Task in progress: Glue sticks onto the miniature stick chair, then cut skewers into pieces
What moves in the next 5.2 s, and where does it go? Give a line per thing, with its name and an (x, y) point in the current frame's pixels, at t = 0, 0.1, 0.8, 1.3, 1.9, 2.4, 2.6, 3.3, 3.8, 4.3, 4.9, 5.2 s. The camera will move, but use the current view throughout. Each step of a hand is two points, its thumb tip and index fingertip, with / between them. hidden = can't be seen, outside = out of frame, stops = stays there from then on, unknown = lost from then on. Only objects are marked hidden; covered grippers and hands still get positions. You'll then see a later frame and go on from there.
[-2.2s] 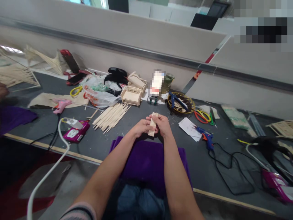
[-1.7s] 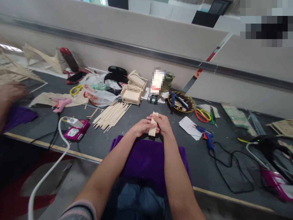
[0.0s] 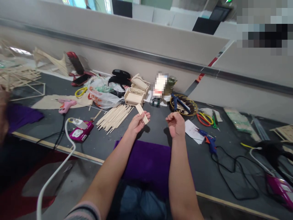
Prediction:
bundle of short wooden sticks: (142, 114) (142, 113) (150, 117) (154, 121) (156, 120) (155, 121) (155, 121) (156, 122) (156, 123) (156, 124) (157, 130) (156, 123)
left hand: (145, 113)/(146, 112) (145, 113)/(146, 112) (156, 118)/(155, 118) (159, 125)/(155, 127) (160, 122)/(152, 127) (158, 124)/(151, 127) (158, 124)/(150, 128) (161, 125)/(151, 129) (161, 127)/(157, 128) (161, 127)/(159, 128) (157, 126)/(160, 132) (159, 125)/(157, 128)
right hand: (175, 113)/(176, 118) (197, 117)/(195, 120) (174, 113)/(174, 116) (154, 117)/(151, 118) (154, 117)/(152, 117) (153, 118)/(150, 117) (153, 119)/(150, 117) (154, 118)/(151, 118) (155, 117)/(151, 117) (155, 116)/(152, 117) (163, 120)/(160, 125) (162, 118)/(154, 114)

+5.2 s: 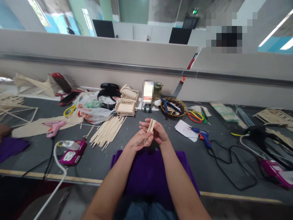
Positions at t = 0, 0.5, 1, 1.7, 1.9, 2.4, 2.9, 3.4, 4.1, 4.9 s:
bundle of short wooden sticks: (150, 130) (149, 127) (148, 130) (150, 129) (151, 129) (150, 129) (150, 132) (149, 129) (149, 126) (145, 124)
left hand: (153, 132)/(152, 135) (153, 129)/(150, 134) (154, 131)/(153, 132) (155, 132)/(150, 135) (154, 132)/(150, 135) (155, 133)/(150, 136) (156, 135)/(154, 134) (155, 133)/(152, 135) (150, 124)/(149, 132) (146, 123)/(145, 128)
right hand: (154, 125)/(147, 122) (147, 124)/(143, 125) (147, 127)/(144, 128) (149, 127)/(145, 126) (148, 128)/(145, 126) (148, 126)/(144, 126) (147, 124)/(144, 126) (148, 124)/(145, 125) (147, 121)/(146, 122) unknown

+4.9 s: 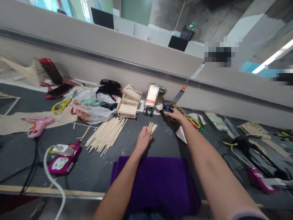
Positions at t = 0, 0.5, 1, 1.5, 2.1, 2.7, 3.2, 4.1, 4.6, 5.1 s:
bundle of short wooden sticks: (151, 129) (151, 130) (151, 130) (151, 131) (160, 136) (144, 130) (149, 132) (142, 128) stops
dark blue cutting pliers: (170, 111) (167, 111) (173, 117) (162, 130) (176, 128) (188, 128) (172, 128) (157, 132) stops

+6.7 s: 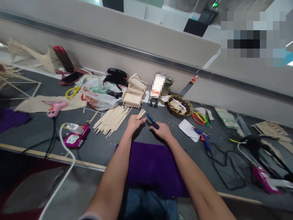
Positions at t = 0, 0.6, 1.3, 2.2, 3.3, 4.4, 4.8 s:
bundle of short wooden sticks: (141, 115) (139, 116) (139, 115) (147, 120) (153, 123) stops
dark blue cutting pliers: (153, 122) (154, 122) (169, 131) stops
left hand: (145, 120)/(143, 121) (144, 111)/(145, 115) (146, 112)/(147, 115) (155, 119)/(153, 121) (161, 129)/(158, 128) (158, 125)/(155, 128) (158, 126)/(157, 127)
right hand: (149, 127)/(153, 129) (152, 124)/(159, 121) (153, 109)/(152, 110) (155, 118)/(155, 113) (151, 123)/(148, 122) (152, 118)/(149, 116) (155, 118)/(153, 117)

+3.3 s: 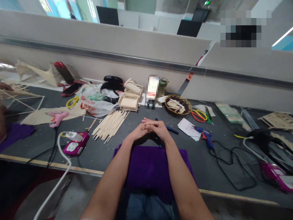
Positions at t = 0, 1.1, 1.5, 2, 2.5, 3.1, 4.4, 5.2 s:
bundle of short wooden sticks: (149, 125) (150, 124) (149, 125) (149, 124) (137, 116) (144, 121) (145, 124) (146, 123)
left hand: (157, 130)/(155, 130) (154, 126)/(152, 129) (155, 127)/(155, 129) (153, 127)/(152, 128) (143, 117)/(140, 120) (152, 121)/(153, 125) (150, 127)/(151, 127) (152, 126)/(152, 127)
right hand: (147, 125)/(144, 124) (148, 120)/(146, 118) (151, 119)/(150, 118) (153, 119)/(153, 118) (167, 114)/(168, 115) (155, 119)/(156, 119) (152, 121)/(150, 120) (153, 119)/(152, 118)

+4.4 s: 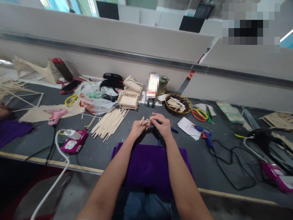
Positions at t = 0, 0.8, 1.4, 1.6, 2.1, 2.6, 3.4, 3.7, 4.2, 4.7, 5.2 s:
bundle of short wooden sticks: (145, 123) (146, 122) (147, 128) (146, 123) (147, 123) (140, 117) (136, 121) (137, 121) stops
dark blue cutting pliers: (157, 131) (157, 131) (157, 131) (157, 131) (157, 131) (157, 126) (157, 115) (158, 115) (159, 115) (157, 118) (158, 120)
left hand: (149, 126)/(150, 126) (151, 125)/(152, 125) (153, 126)/(157, 131) (154, 124)/(154, 130) (152, 122)/(154, 122) (146, 117)/(146, 120) (143, 116)/(144, 120) (143, 117)/(144, 120) (139, 120)/(144, 116) stops
right hand: (151, 119)/(150, 119) (152, 118)/(152, 117) (154, 121)/(154, 122) (155, 121)/(154, 121) (153, 116)/(151, 116) (158, 135)/(162, 125) (155, 127)/(153, 114) (154, 128)/(152, 114) (153, 127)/(151, 113) (151, 125)/(151, 120) (151, 124)/(150, 122)

